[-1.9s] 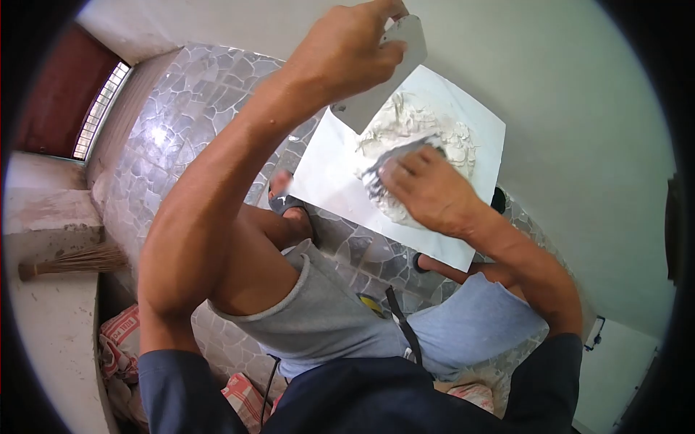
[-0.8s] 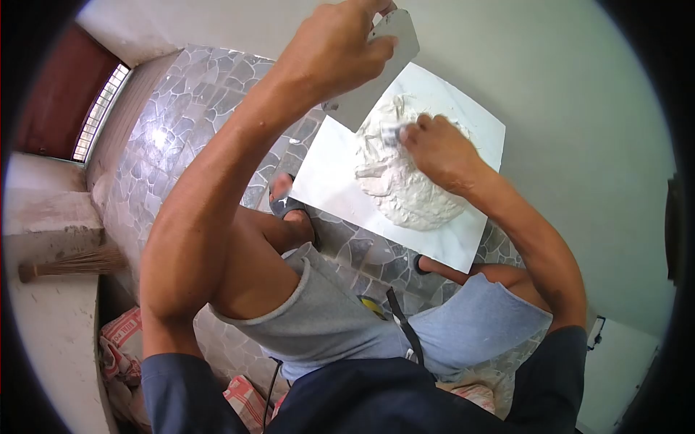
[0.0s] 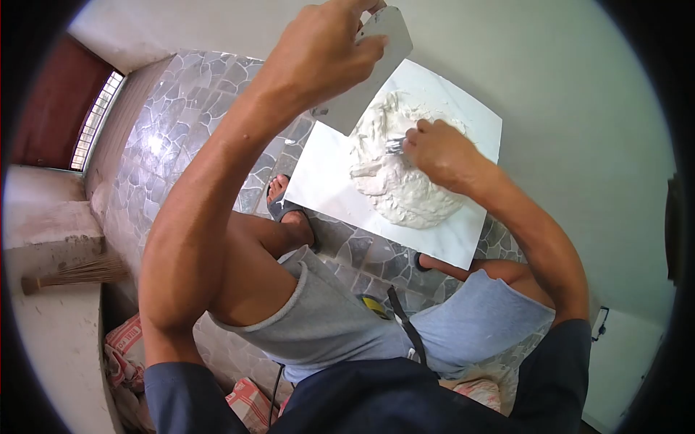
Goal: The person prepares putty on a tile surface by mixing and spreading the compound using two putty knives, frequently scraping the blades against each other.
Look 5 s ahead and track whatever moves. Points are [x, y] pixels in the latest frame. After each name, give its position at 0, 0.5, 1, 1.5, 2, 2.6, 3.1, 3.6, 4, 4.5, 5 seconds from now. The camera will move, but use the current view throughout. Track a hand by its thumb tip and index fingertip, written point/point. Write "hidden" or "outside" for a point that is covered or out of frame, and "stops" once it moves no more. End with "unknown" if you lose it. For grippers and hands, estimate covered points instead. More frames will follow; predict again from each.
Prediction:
dark metal putty scraper: [396, 145] [389, 112] [387, 123] [397, 114] [372, 131] [375, 110] [392, 120] [403, 98] [392, 140] [400, 123] [364, 132]
left hand: [377, 39]/[368, 16] [380, 35]/[371, 12] [380, 33]/[372, 10] [384, 37]/[373, 15] [395, 35]/[382, 12] [378, 37]/[369, 13] [366, 33]/[360, 8] [394, 38]/[385, 15] [381, 37]/[371, 15] [368, 31]/[358, 9] [372, 29]/[361, 6]
right hand: [420, 152]/[420, 150] [416, 126]/[417, 123] [409, 137]/[408, 136] [414, 127]/[414, 124] [397, 143]/[394, 137] [400, 123]/[398, 119] [424, 129]/[409, 124] [428, 112]/[419, 107] [411, 153]/[410, 148] [415, 135]/[417, 135] [386, 141]/[388, 135]

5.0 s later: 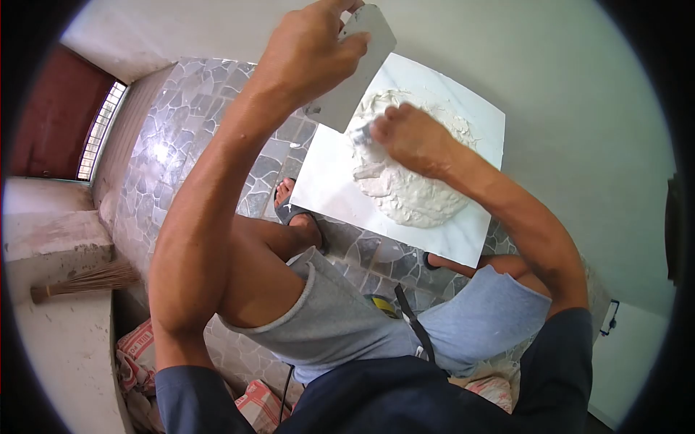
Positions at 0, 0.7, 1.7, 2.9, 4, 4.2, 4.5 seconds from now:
light grey putty scraper: [355, 72] [361, 77] [345, 79] hidden [491, 172] [486, 121] [446, 106]
dark metal putty scraper: [365, 133] [380, 158] [395, 159] [493, 195] [493, 161] [493, 150] [502, 165]
left hand: [364, 33]/[352, 10] [367, 35]/[356, 10] [352, 38]/[342, 19] [501, 170]/[504, 153] [456, 161]/[482, 166] [465, 112]/[470, 95] [453, 74]/[438, 59]
right hand: [388, 142]/[389, 136] [399, 175]/[397, 167] [418, 169]/[414, 164] [503, 186]/[500, 194] [509, 177]/[505, 163] [510, 161]/[505, 152] [519, 165]/[514, 164]

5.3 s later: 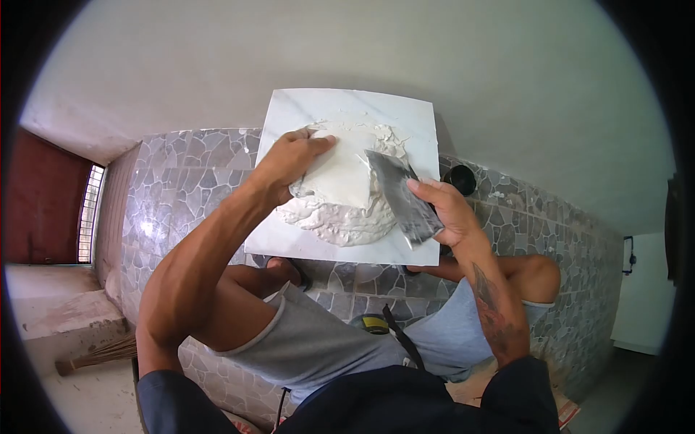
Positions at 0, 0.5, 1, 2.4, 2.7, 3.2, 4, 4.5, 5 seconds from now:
light grey putty scraper: [339, 171] [318, 145] [325, 153] [353, 143] [354, 142] [373, 130] [361, 133] [344, 126] [359, 141]
dark metal putty scraper: [404, 196] [443, 142] [418, 254] [439, 211] [402, 185] [388, 168] [395, 149] [424, 163] [384, 166]
left hand: [333, 136]/[333, 141] [317, 111]/[305, 97] [324, 126]/[315, 100] [352, 119]/[341, 94] [349, 118]/[335, 97] [372, 131]/[363, 110] [357, 114]/[338, 94] [341, 111]/[332, 89] [356, 120]/[347, 96]
right hand: [412, 181]/[398, 185] [457, 145]/[459, 140] [432, 255]/[428, 247] [454, 207]/[450, 204] [415, 177]/[409, 174] [401, 159]/[394, 159] [397, 134]/[396, 140] [439, 153]/[434, 154] [393, 155]/[390, 159]

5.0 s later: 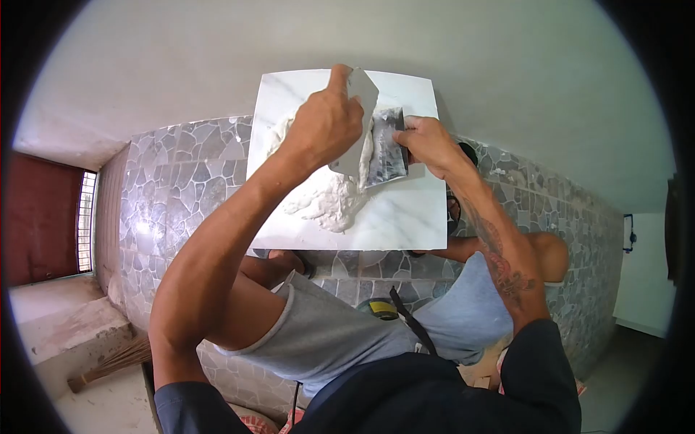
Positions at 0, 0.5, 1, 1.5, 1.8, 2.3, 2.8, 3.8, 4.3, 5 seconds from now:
light grey putty scraper: [359, 122] [334, 112] [339, 122] [347, 121] [336, 124] [335, 136] [369, 124] [357, 100] [322, 143] [334, 125]
dark metal putty scraper: [386, 146] [420, 182] [374, 179] [404, 152] [427, 242] [341, 212] [373, 164] [387, 120] [402, 83] [355, 101]
left hand: [355, 99]/[344, 75] [332, 97]/[325, 73] [337, 102]/[336, 74] [346, 112]/[341, 88] [335, 104]/[334, 75] [334, 126]/[339, 97] [361, 133]/[362, 105] [359, 105]/[337, 92] [303, 127]/[279, 117] [312, 117]/[286, 114]
right hand: [395, 135]/[391, 139] [437, 174]/[428, 172] [385, 172]/[379, 168] [423, 146]/[414, 138] [442, 240]/[437, 235] [357, 216]/[353, 210] [381, 158]/[375, 153] [386, 106]/[385, 111] [409, 67]/[406, 63] [352, 89]/[345, 87]

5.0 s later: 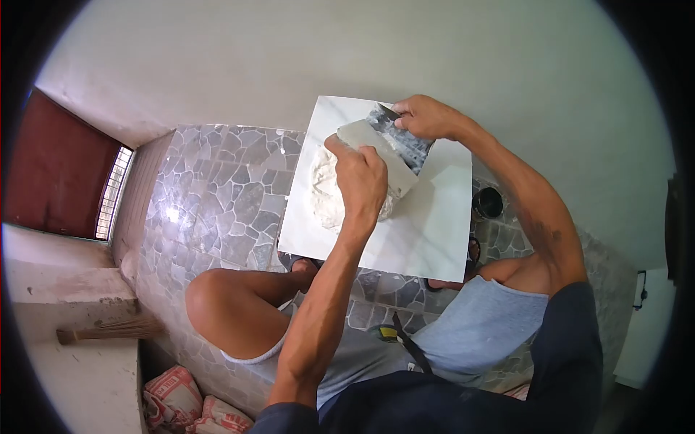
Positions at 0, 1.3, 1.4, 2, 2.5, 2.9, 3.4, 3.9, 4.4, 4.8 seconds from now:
light grey putty scraper: [380, 155] [373, 198] [374, 203] [381, 213] [388, 216] [390, 219] [411, 222] [366, 195] [419, 162] [410, 154]
dark metal putty scraper: [400, 137] [325, 150] [336, 149] [387, 145] [282, 181] [316, 227] [353, 194] [402, 153] [430, 165] [426, 167]
left hand: [363, 145]/[340, 138] [369, 203]/[347, 197] [371, 209]/[345, 196] [382, 222]/[357, 208] [391, 225]/[366, 208] [394, 227]/[367, 209] [412, 239]/[388, 215] [359, 190]/[335, 170] [419, 160]/[403, 142] [415, 158]/[400, 140]
right hand: [399, 126]/[393, 122] [322, 134]/[317, 142] [340, 132]/[332, 139] [412, 122]/[391, 127] [280, 158]/[269, 167] [307, 211]/[305, 221] [361, 163]/[352, 173] [424, 151]/[411, 145] [438, 158]/[436, 156] [438, 161]/[431, 151]

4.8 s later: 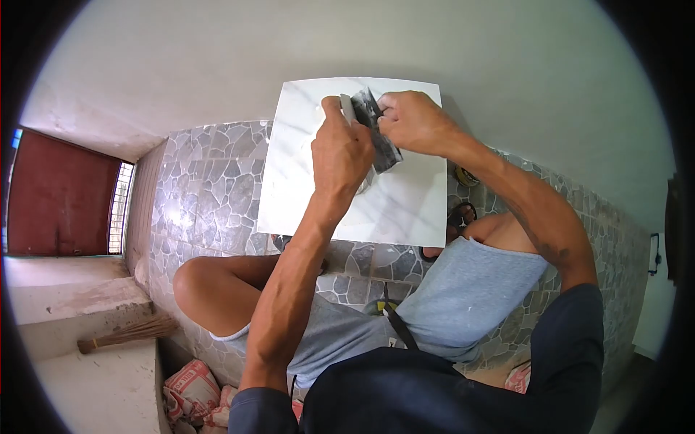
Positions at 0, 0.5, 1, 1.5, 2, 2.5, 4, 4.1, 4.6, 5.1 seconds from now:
light grey putty scraper: [351, 119] [339, 117] [355, 112] [346, 110] [341, 122] [341, 136] [337, 131] [334, 133] [317, 120] [318, 128]
dark metal putty scraper: [376, 130] [404, 102] [395, 124] [422, 104] [401, 92] [366, 107] [416, 85] [401, 98] [373, 110] [360, 122]
left hand: [356, 122]/[339, 108] [331, 123]/[320, 101] [355, 113]/[337, 88] [337, 117]/[328, 98] [320, 132]/[324, 122] [304, 151]/[313, 142] [307, 142]/[316, 135] [302, 145]/[310, 137] [305, 130]/[299, 117] [290, 151]/[294, 143]
right hand: [385, 121]/[380, 113] [423, 91]/[418, 77] [404, 113]/[398, 101] [440, 94]/[434, 83] [437, 86]/[422, 73] [400, 101]/[380, 93] [449, 94]/[440, 76] [438, 100]/[426, 83] [393, 110]/[392, 99] [418, 116]/[396, 102]

